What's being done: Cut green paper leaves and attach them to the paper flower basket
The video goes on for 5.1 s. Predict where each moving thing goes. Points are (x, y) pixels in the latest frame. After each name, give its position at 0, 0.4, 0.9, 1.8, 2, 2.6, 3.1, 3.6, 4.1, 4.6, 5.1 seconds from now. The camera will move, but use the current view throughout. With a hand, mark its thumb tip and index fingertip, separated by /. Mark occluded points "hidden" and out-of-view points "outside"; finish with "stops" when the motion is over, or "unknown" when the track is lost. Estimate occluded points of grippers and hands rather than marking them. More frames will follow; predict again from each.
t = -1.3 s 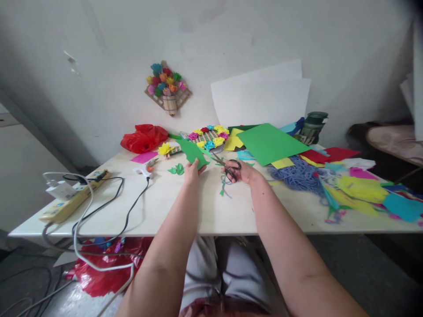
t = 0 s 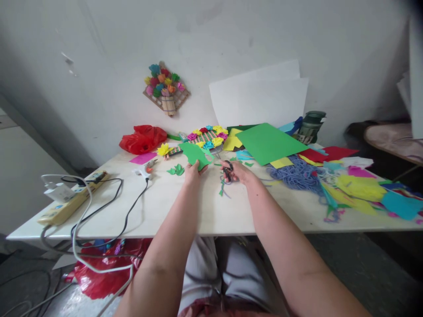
small trimmed green paper piece: (194, 154) (194, 155) (199, 154) (198, 156) (200, 157) (206, 156) (209, 161) (206, 153) (209, 153) (210, 156) (211, 158)
left hand: (199, 160)/(199, 158) (199, 159)/(198, 157) (204, 159)/(203, 158) (205, 161)/(203, 161) (205, 161)/(203, 161) (211, 163)/(209, 163) (211, 163)/(210, 163) (209, 161)/(207, 163) (212, 162)/(210, 164) stops
right hand: (220, 161)/(222, 169) (214, 169)/(220, 174) (212, 166)/(217, 172) (211, 165)/(218, 170) (214, 163)/(219, 168) (219, 160)/(222, 167) (219, 162)/(224, 168) (222, 158)/(223, 165) (216, 164)/(221, 169) stops

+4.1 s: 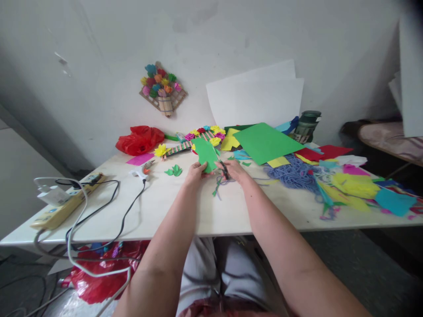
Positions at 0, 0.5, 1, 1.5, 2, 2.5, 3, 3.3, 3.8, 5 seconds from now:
small trimmed green paper piece: (206, 153) (208, 156) (208, 159) (206, 156) (204, 154) (209, 153) (213, 154) (218, 159) (214, 157) (212, 155)
right hand: (213, 164)/(219, 169) (215, 160)/(221, 167) (215, 162)/(220, 168) (223, 169)/(226, 168) (230, 169)/(231, 169) (232, 171)/(230, 170) (230, 154)/(227, 161) (225, 158)/(232, 161) (218, 160)/(224, 161) (214, 165)/(216, 167)

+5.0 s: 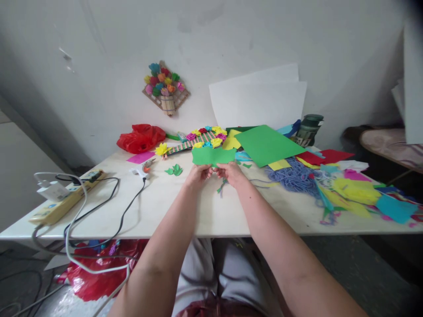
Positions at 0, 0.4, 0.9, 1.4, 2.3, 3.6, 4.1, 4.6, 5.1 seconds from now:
left hand: (212, 165)/(211, 169) (211, 165)/(211, 169) (209, 165)/(210, 167) (209, 166)/(211, 164) (215, 161)/(212, 167) (213, 159)/(212, 166) (210, 158)/(209, 165) stops
right hand: (215, 165)/(217, 167) (214, 165)/(218, 168) (215, 165)/(218, 167) (217, 165)/(220, 167) (220, 166)/(223, 165) (214, 161)/(218, 166) (215, 162)/(218, 166) (216, 159)/(217, 165) (215, 156)/(217, 165)

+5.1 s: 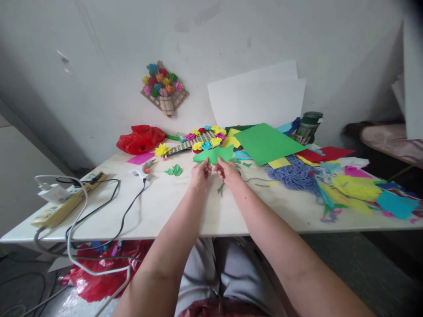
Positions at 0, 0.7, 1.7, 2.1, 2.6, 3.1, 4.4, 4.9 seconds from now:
small trimmed green paper piece: (214, 155) (218, 155) (217, 155) (220, 155) (221, 156) (222, 155) (224, 154) (225, 154)
left hand: (209, 157)/(207, 164) (212, 157)/(210, 165) (210, 156)/(209, 167) (212, 156)/(210, 167) (210, 156)/(207, 167) (216, 160)/(212, 167) (214, 158)/(215, 168) (216, 159)/(215, 170)

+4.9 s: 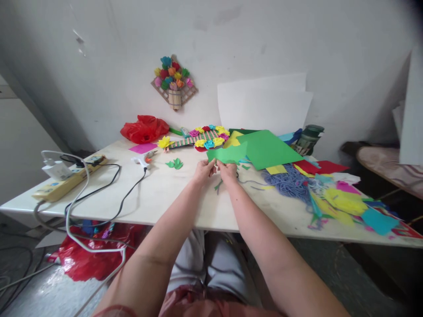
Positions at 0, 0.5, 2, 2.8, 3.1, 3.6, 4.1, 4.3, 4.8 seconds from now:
small trimmed green paper piece: (227, 154) (220, 156) (214, 155) (213, 153) (205, 153) (204, 154) (200, 154) (199, 153) (196, 151)
black-handled scissors: hidden hidden hidden hidden (225, 172) (225, 172) (225, 170) (225, 170) (225, 161)
left hand: (217, 158)/(215, 168) (212, 157)/(209, 166) (209, 157)/(209, 168) (211, 156)/(212, 163) (206, 155)/(206, 160) (205, 158)/(204, 161) (202, 157)/(199, 159) (200, 156)/(199, 158) (197, 156)/(197, 157)

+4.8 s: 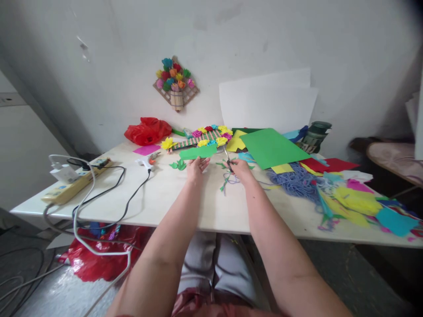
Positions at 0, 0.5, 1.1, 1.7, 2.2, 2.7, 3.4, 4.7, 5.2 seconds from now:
black-handled scissors: (229, 161) (223, 165) stops
right hand: (222, 163)/(226, 165) (219, 168)/(223, 171) (216, 167)/(221, 172) (215, 166)/(221, 171) (216, 166)/(222, 171) stops

